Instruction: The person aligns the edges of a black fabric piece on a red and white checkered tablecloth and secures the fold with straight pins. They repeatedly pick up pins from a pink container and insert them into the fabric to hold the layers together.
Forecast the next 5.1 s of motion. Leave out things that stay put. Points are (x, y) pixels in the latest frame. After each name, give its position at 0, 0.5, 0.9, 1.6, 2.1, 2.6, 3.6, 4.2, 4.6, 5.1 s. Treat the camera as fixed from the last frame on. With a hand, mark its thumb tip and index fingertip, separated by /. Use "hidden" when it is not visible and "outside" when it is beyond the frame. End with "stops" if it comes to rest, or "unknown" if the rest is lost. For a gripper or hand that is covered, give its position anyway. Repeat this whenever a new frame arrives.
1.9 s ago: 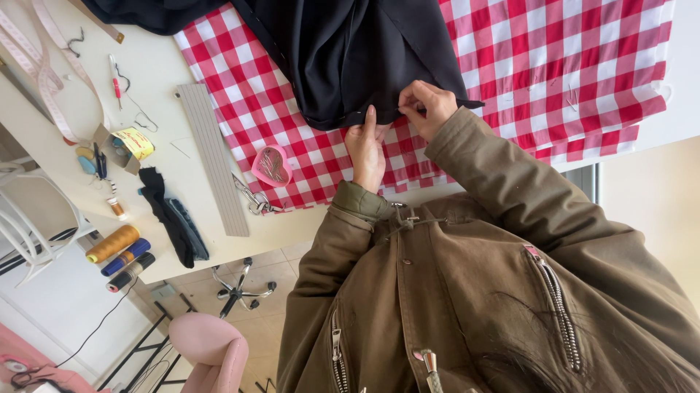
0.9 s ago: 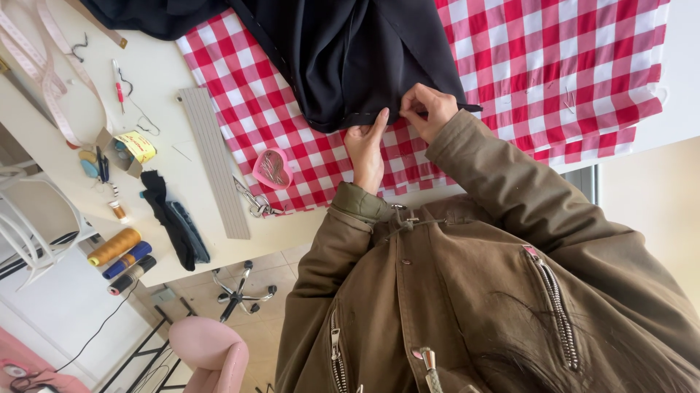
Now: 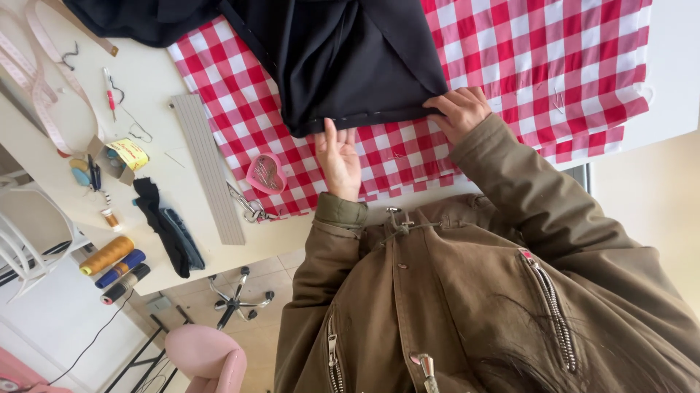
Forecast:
silver straight pin: hidden hidden hidden hidden hidden hidden (421, 140) (401, 108) (398, 108) (399, 114)
left hand: (327, 122)/(327, 110) (386, 149)/(366, 117) (401, 152)/(386, 113) (401, 145)/(385, 109) (406, 144)/(392, 108) (368, 143)/(395, 101) (366, 147)/(395, 104) (376, 143)/(395, 103) (347, 142)/(327, 122) (372, 115)/(371, 107)
right hand: (431, 116)/(428, 103) (432, 124)/(437, 105) (402, 124)/(402, 106) (396, 109)/(404, 104) (411, 108)/(420, 102) (403, 146)/(404, 138) (421, 142)/(422, 134) (404, 107)/(404, 102) (409, 112)/(407, 108) (409, 116)/(407, 111)

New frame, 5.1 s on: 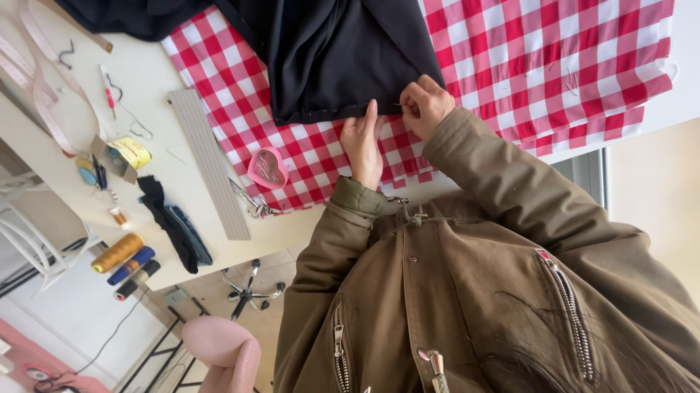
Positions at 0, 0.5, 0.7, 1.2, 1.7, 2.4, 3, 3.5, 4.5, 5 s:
left hand: (369, 107)/(369, 99) (375, 107)/(374, 100) (377, 107)/(377, 97) (378, 103)/(378, 104) (351, 108)/(349, 114) (327, 112)/(325, 95) (344, 136)/(338, 130) (414, 146)/(411, 109) (422, 145)/(426, 112) (352, 132)/(340, 115)
right hand: (408, 106)/(405, 102) (409, 107)/(405, 102) (407, 107)/(405, 102) (407, 109)/(407, 103) (409, 109)/(408, 104) (409, 141)/(412, 138) (429, 141)/(430, 137) (431, 107)/(433, 101) (427, 104)/(429, 99) (420, 105)/(419, 103)

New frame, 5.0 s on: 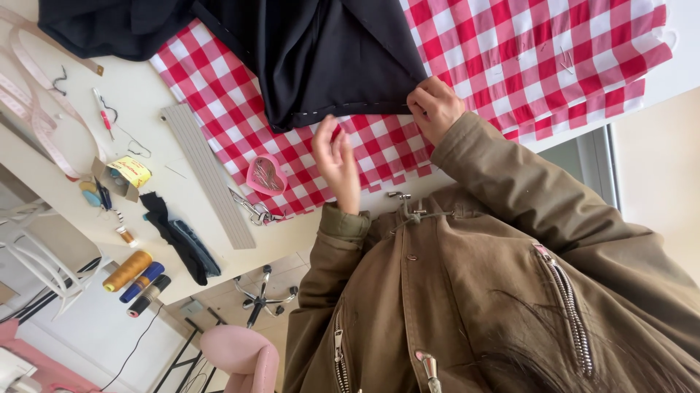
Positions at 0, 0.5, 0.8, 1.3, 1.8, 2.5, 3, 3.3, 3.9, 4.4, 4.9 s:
black fabric piece: (323, 57) (321, 56) (319, 58) (322, 56) (319, 55) (320, 56) (320, 55) (319, 55) (314, 55) (313, 56) (309, 48)
left hand: (347, 137)/(335, 121) (375, 106)/(378, 103) (370, 106)/(372, 104) (383, 108)/(384, 102) (367, 105)/(370, 102) (377, 107)/(382, 108) (376, 107)/(379, 102) (373, 106)/(374, 100) (390, 108)/(382, 95) (388, 109)/(381, 96) (382, 104)/(376, 95)
right hand: (414, 105)/(412, 102) (418, 107)/(413, 103) (418, 107)/(413, 104) (412, 105)/(411, 102) (416, 105)/(412, 103) (414, 104)/(410, 101) (411, 103)/(410, 101) (411, 104)/(410, 102) (417, 104)/(415, 100) (413, 107)/(412, 102) (476, 89)/(463, 83)

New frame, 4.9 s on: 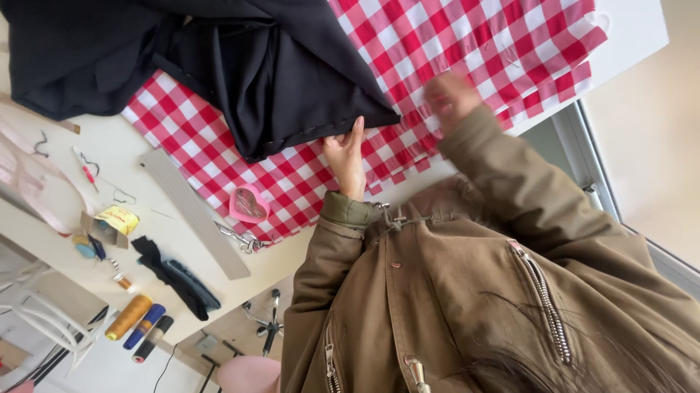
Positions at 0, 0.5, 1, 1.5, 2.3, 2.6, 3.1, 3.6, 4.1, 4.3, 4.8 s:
black fabric piece: (282, 76) (293, 81) stops
silver straight pin: hidden hidden hidden (390, 146) (379, 117) (378, 118) (380, 119) (379, 118) hidden hidden hidden
left hand: (358, 121)/(352, 113) (365, 116)/(360, 109) (366, 118)/(362, 113) (366, 119)/(361, 111) (368, 120)/(361, 111) (368, 121)/(360, 113) (366, 121)/(358, 112) (368, 121)/(359, 111) stops
right hand: (445, 97)/(432, 93) (407, 156)/(408, 154) (381, 157)/(378, 149) (399, 147)/(395, 142) (387, 116)/(387, 112) stops

